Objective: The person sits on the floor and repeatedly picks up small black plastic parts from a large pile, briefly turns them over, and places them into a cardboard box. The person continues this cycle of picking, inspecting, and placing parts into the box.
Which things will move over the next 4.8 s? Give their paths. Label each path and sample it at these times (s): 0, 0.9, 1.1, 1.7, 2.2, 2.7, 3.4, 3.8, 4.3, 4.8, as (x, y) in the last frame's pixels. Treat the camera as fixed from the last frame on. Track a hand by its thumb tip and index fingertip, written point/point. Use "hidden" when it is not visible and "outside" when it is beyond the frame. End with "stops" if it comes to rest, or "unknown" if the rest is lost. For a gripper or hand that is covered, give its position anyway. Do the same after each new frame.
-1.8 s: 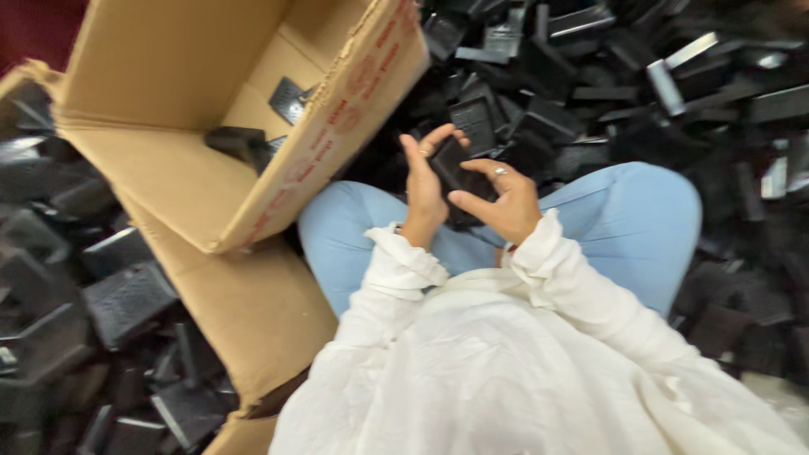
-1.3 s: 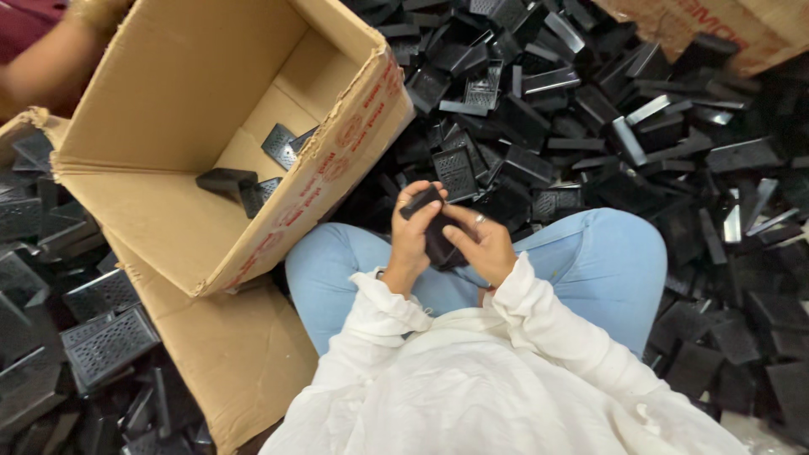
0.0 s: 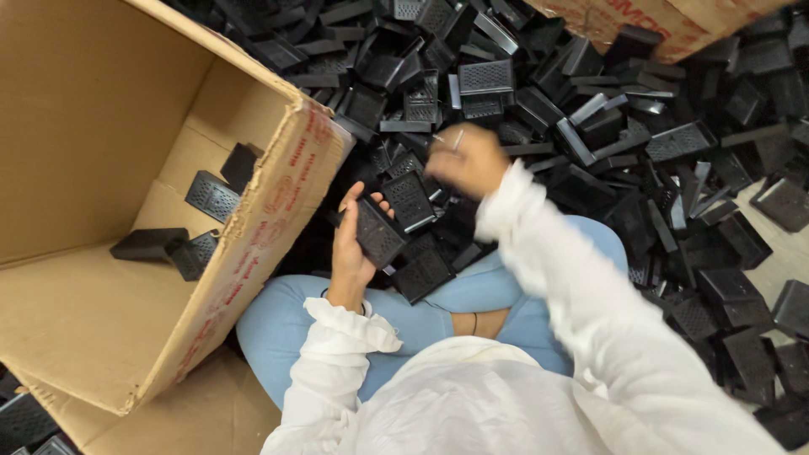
black perforated plastic case: (377, 231) (400, 209) (404, 233) (401, 236) (390, 239) (272, 185) (174, 212) stops
black perforated plastic case: hidden hidden hidden hidden hidden hidden (394, 232) (366, 242) (369, 254) (364, 265)
left hand: (350, 205)/(361, 188) (410, 209)/(401, 187) (362, 216)/(381, 194) (402, 236)/(387, 217) (383, 241)/(367, 214) (304, 219)/(261, 229) (401, 222)/(377, 192) (341, 219)/(345, 205) (344, 228)/(353, 215) (341, 240)/(349, 226)
right hand: (434, 173)/(436, 155) (405, 233)/(402, 202) (398, 250)/(394, 216) (401, 273)/(399, 233) (424, 248)/(409, 235) (448, 206)/(444, 192) (419, 249)/(416, 240) (519, 129)/(525, 99) (477, 192)/(486, 151) (547, 79)/(586, 52)

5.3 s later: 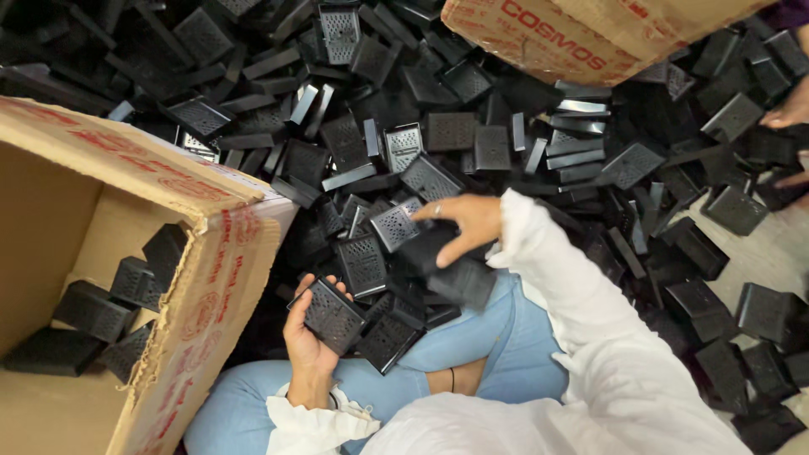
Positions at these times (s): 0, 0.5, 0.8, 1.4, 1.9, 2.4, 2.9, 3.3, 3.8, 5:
black perforated plastic case: (331, 316) (331, 319) (335, 316) (338, 323) (340, 318) (339, 280) (322, 278) (333, 296) (356, 294) (365, 316)
black perforated plastic case: hidden hidden hidden hidden (428, 119) (432, 199) (400, 223) (392, 224) (385, 233) (380, 283)
left hand: (307, 294)/(312, 275) (307, 298)/(312, 279) (315, 295)/(318, 278) (318, 303)/(322, 286) (321, 296)/(323, 279) (325, 259)/(324, 243) (299, 251)/(297, 247) (318, 269)/(315, 259) (341, 266)/(344, 239) (335, 280)/(362, 255)
right hand: (446, 246)/(424, 207) (446, 118)/(446, 77) (448, 211)/(422, 173) (417, 114)/(431, 65) (426, 123)/(418, 95) (436, 197)/(428, 170) (411, 228)/(415, 204) (397, 242)/(405, 209) (413, 227)/(406, 214) (373, 319)/(369, 269)

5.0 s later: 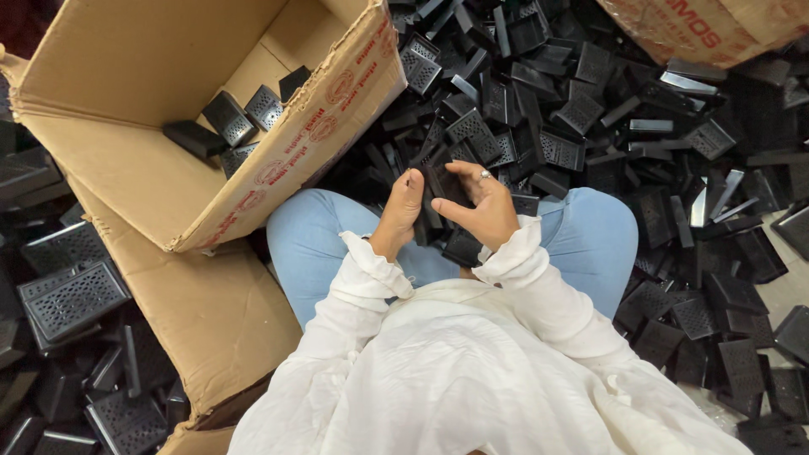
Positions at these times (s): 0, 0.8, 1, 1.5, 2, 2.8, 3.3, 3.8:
black perforated plastic case: (423, 217) (415, 228) (412, 230) (416, 230) (403, 251) (229, 59) hidden hidden
black perforated plastic case: (449, 187) (437, 192) (452, 173) (452, 204) (426, 187) (296, 140) hidden hidden
left hand: (413, 171)/(437, 169) (431, 185)/(439, 178) (445, 199)/(441, 194) (444, 232)/(439, 220) (425, 215)/(428, 208) (211, 86)/(280, 76) (407, 208)/(384, 164) (415, 192)/(397, 148)
right hand: (437, 207)/(446, 166) (467, 200)/(457, 181) (475, 192)/(472, 176) (474, 183)/(466, 165) (455, 214)/(451, 195) (481, 191)/(488, 169) (492, 188)/(520, 157) (569, 178)/(589, 162)

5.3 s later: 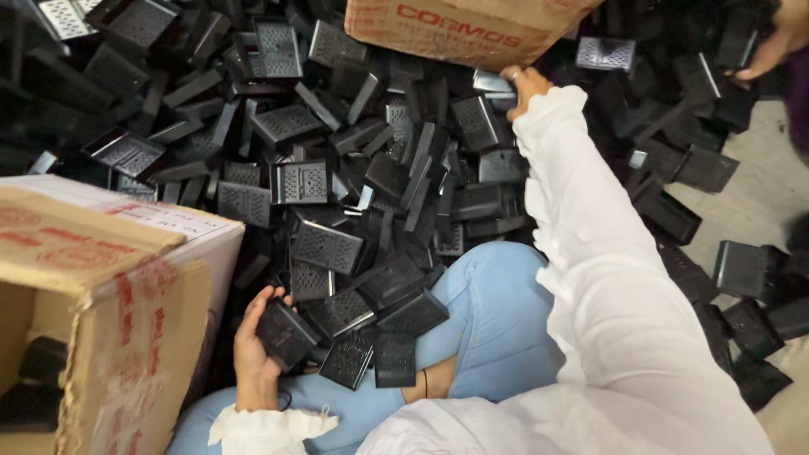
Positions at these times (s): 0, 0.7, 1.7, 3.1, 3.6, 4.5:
black perforated plastic case: (286, 335) (305, 298) (295, 293) (289, 299) (267, 299) (259, 312)
black perforated plastic case: (496, 83) (365, 215) hidden hidden hidden hidden
left hand: (260, 302)/(269, 289) (285, 267)/(286, 255) (267, 257)/(269, 250) (262, 265)/(263, 259) (242, 267)/(247, 265) (234, 280)/(237, 275)
right hand: (508, 112)/(500, 72) (371, 207)/(372, 163) (414, 185)/(413, 170) (434, 156)/(440, 132) (553, 260)/(562, 251) (573, 165)/(584, 155)

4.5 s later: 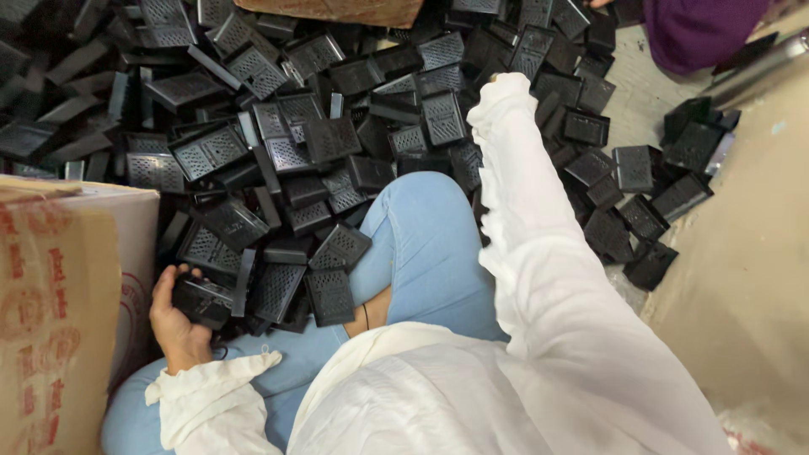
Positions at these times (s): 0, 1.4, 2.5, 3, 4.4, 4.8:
black perforated plastic case: (202, 301) (220, 272) (229, 305) (230, 313) hidden outside
black perforated plastic case: hidden hidden hidden hidden (247, 189) (209, 304)
left hand: (169, 271)/(172, 267) (187, 238)/(191, 230) (157, 295)/(208, 244) (164, 305)/(205, 249) outside (197, 292)/(151, 276)
right hand: (477, 111)/(486, 101) (297, 241)/(298, 220) (267, 296)/(255, 253) (267, 319)/(250, 279) (262, 211)/(271, 201) (279, 301)/(269, 280)

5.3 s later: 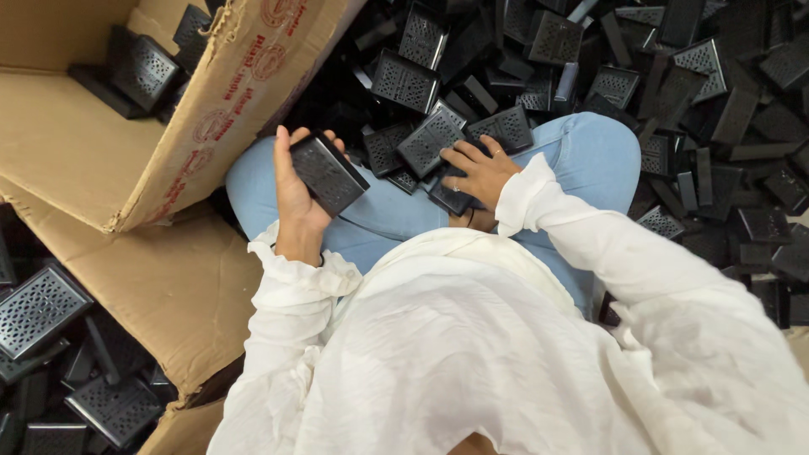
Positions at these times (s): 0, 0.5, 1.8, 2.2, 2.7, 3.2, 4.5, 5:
black perforated plastic case: (327, 173) (344, 159) (372, 135) (362, 136) (369, 139) (364, 144) (347, 148) (333, 153)
black perforated plastic case: (431, 142) (454, 110) hidden hidden hidden hidden hidden hidden
left hand: (275, 131)/(305, 130) (325, 124)/(323, 118) (336, 91)/(356, 93) (327, 93)/(347, 94) (334, 94)/(353, 95) (330, 102)/(351, 103) (314, 107)/(337, 109) (301, 110)/(325, 113)
right hand: (473, 189)/(452, 177) (472, 143)/(468, 111) (484, 99)/(506, 70) (459, 157)/(464, 124) (532, 88)/(556, 26) (445, 130)/(450, 99) (615, 74)/(626, 62) (674, 70)/(692, 56)

